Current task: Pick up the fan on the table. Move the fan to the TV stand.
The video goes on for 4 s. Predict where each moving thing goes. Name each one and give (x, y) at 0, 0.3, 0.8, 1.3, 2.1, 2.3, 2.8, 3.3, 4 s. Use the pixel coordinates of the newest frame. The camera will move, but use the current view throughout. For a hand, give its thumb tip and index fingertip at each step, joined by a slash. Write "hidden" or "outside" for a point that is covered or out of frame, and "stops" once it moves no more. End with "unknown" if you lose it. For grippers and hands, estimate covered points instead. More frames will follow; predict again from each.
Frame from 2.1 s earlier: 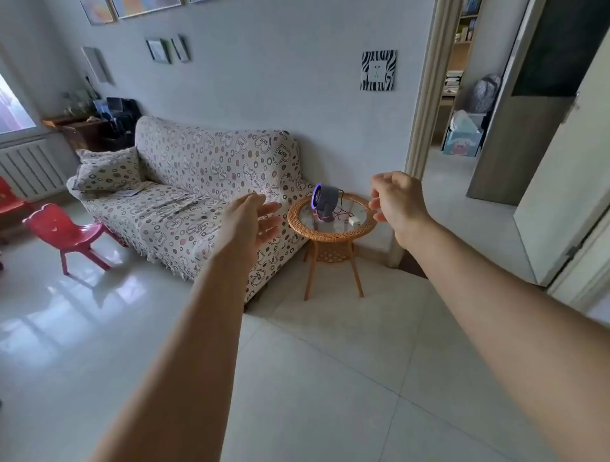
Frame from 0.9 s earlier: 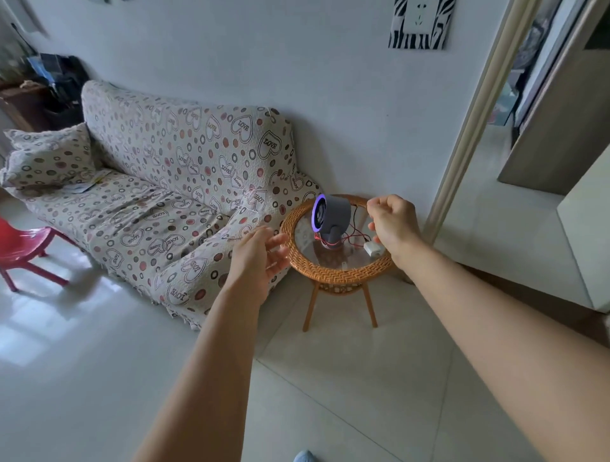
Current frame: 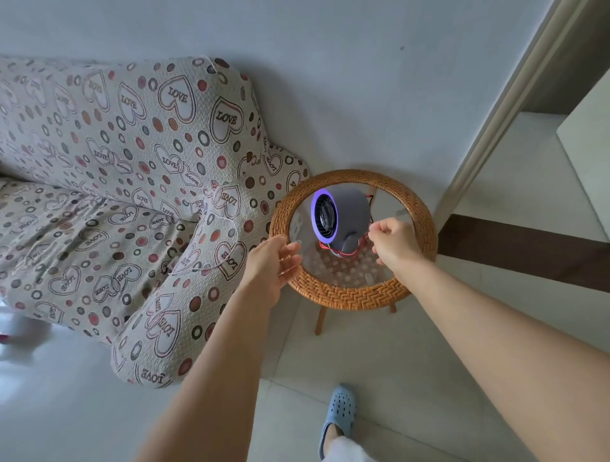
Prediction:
gray desk fan with purple rim: (339, 217) (339, 217) (339, 217) (342, 220) (356, 214) (365, 207) (367, 189) (379, 156) (407, 82)
red power cord with white plug: (350, 254) (350, 254) (350, 254) (350, 254) (350, 254) (385, 231) (339, 227) (353, 204) (312, 164)
left hand: (286, 239)/(291, 237) (291, 221)/(295, 221) (301, 242)/(299, 234) (311, 241)/(311, 227) (330, 225)/(336, 216) (330, 225)/(337, 212) (332, 216)/(337, 198) (336, 191)/(344, 165) (335, 138)/(345, 107)
right hand: (376, 228)/(370, 227) (373, 227)/(368, 226) (354, 251)/(369, 245) (339, 247)/(353, 244) (361, 229)/(364, 230) (367, 234)/(370, 227) (370, 228)/(376, 217) (385, 203)/(390, 192) (400, 154)/(409, 145)

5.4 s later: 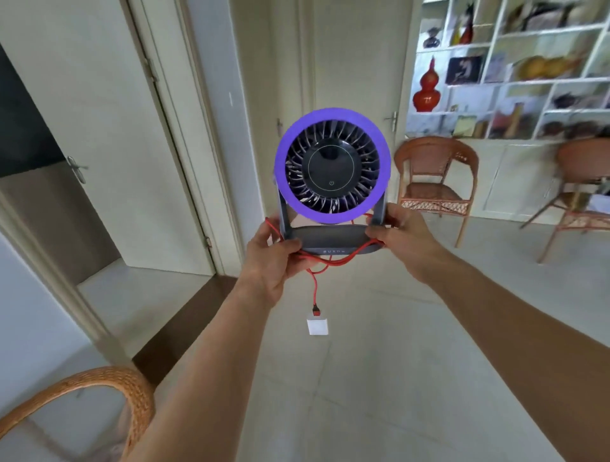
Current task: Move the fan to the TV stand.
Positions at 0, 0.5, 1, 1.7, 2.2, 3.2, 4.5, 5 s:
gray desk fan with purple rim: (333, 173) (523, 155) outside outside outside hidden hidden hidden
red power cord with white plug: (317, 323) (461, 282) (577, 252) outside outside hidden hidden hidden
left hand: (300, 246)/(291, 217) (472, 213)/(467, 187) outside outside outside unknown
right hand: (368, 232)/(365, 221) (552, 216)/(553, 210) outside outside outside unknown

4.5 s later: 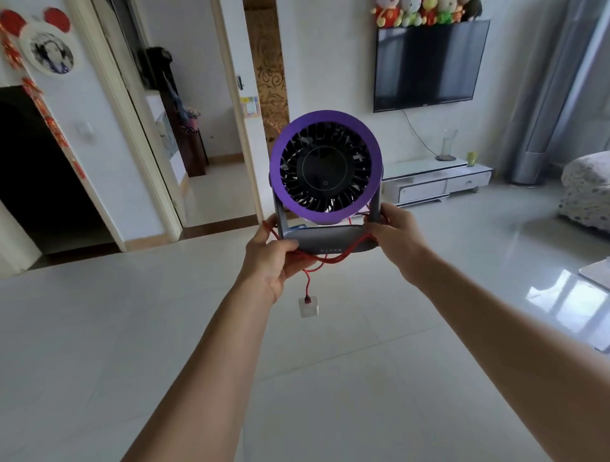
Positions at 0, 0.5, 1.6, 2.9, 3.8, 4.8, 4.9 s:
gray desk fan with purple rim: (326, 174) (338, 132) (326, 115) (329, 105) (328, 119) (323, 147) (324, 149)
red power cord with white plug: (308, 305) (339, 233) (322, 162) (324, 138) (328, 142) (329, 161) (330, 162)
left hand: (298, 244)/(285, 217) (324, 175)/(314, 162) (318, 137)/(316, 130) (321, 118)/(321, 116) (326, 128)/(325, 128) (324, 153)/(322, 152) (325, 156)/(323, 155)
right hand: (368, 228)/(366, 225) (364, 162)/(362, 159) (342, 132)/(341, 133) (338, 116)/(338, 116) (338, 125)/(338, 124) (331, 150)/(328, 149) (332, 152)/(328, 150)

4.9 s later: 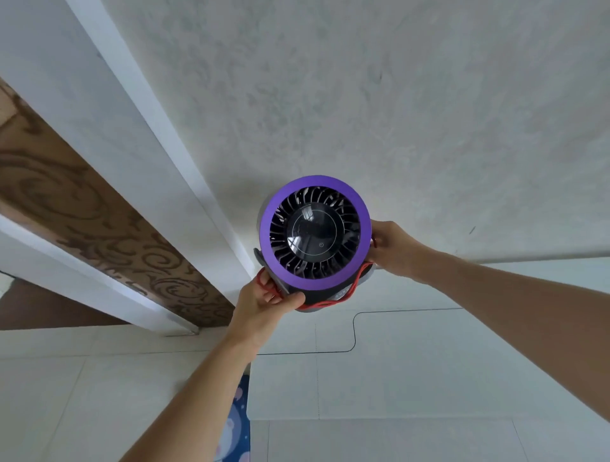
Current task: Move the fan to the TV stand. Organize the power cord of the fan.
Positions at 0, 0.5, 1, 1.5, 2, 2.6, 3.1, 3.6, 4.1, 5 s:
gray desk fan with purple rim: (315, 235) (360, 271) (387, 305) (394, 323) (403, 335) (410, 338) (412, 341) (411, 329) (404, 311) (407, 314)
red power cord with white plug: (338, 301) (375, 331) (321, 296) stops
left hand: (302, 300)/(295, 281) (354, 331)/(347, 310) (380, 357)/(370, 335) (395, 371)/(369, 343) (402, 380)/(381, 355) (403, 393)/(365, 336) (423, 400)/(389, 308) (407, 368)/(400, 293) (404, 346)/(387, 281) (402, 341)/(395, 290)
right hand: (360, 251)/(341, 240) (400, 282)/(392, 281) (433, 315)/(414, 315) (425, 323)/(418, 324) (436, 338)/(433, 335) (437, 383)/(428, 377) (381, 378)/(380, 381) (377, 359)/(370, 352) (379, 351)/(371, 350) (378, 350)/(374, 351)

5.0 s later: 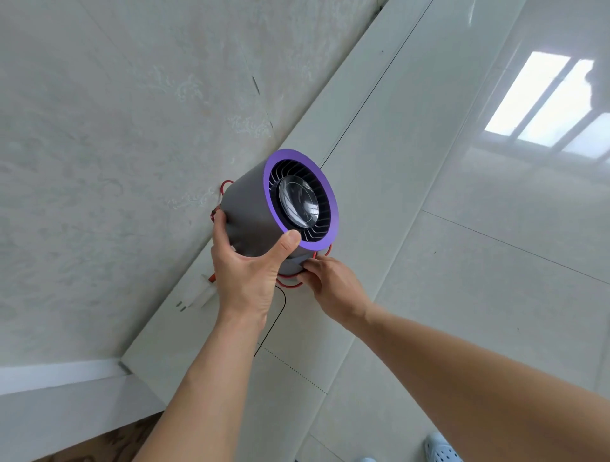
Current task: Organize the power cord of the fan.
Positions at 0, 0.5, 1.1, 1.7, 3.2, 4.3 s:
gray desk fan with purple rim: (279, 207) (289, 222) (290, 222) (287, 224) (292, 232) (292, 232)
red power cord with white plug: (200, 291) (200, 291) (200, 291) (200, 291) (200, 291) (195, 306)
left hand: (298, 234)/(242, 198) (320, 253)/(243, 222) (327, 252)/(241, 226) (328, 250)/(239, 233) (236, 339)/(238, 329) (202, 306)/(197, 299)
right hand: (302, 271)/(302, 277) (317, 287)/(315, 290) (319, 288)/(315, 292) (322, 287)/(318, 290) (275, 318)/(265, 322) (230, 319)/(225, 320)

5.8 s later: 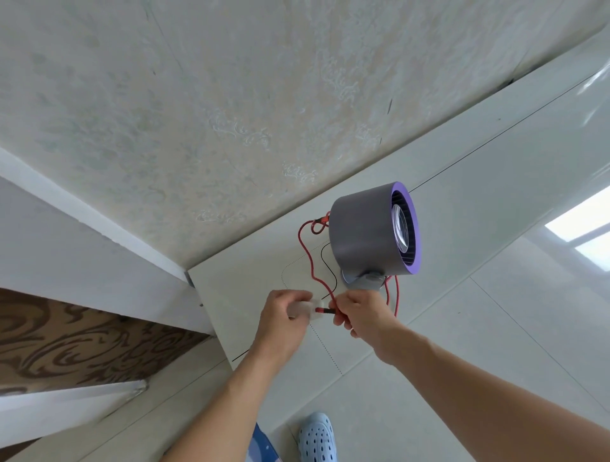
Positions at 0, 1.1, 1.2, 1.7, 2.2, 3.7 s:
red power cord with white plug: (309, 310) (350, 341) (352, 340) (467, 312) (494, 286) (469, 106)
left hand: (307, 310)/(313, 295) (344, 326)/(335, 326) (347, 324)/(334, 323) (443, 295)/(427, 292) (478, 146)/(498, 160) (336, 163)/(343, 162)
right hand: (345, 304)/(328, 312) (369, 339)/(362, 340) (381, 329)/(385, 326) (484, 275)/(463, 276) (490, 214)/(480, 231) (447, 52)/(440, 66)

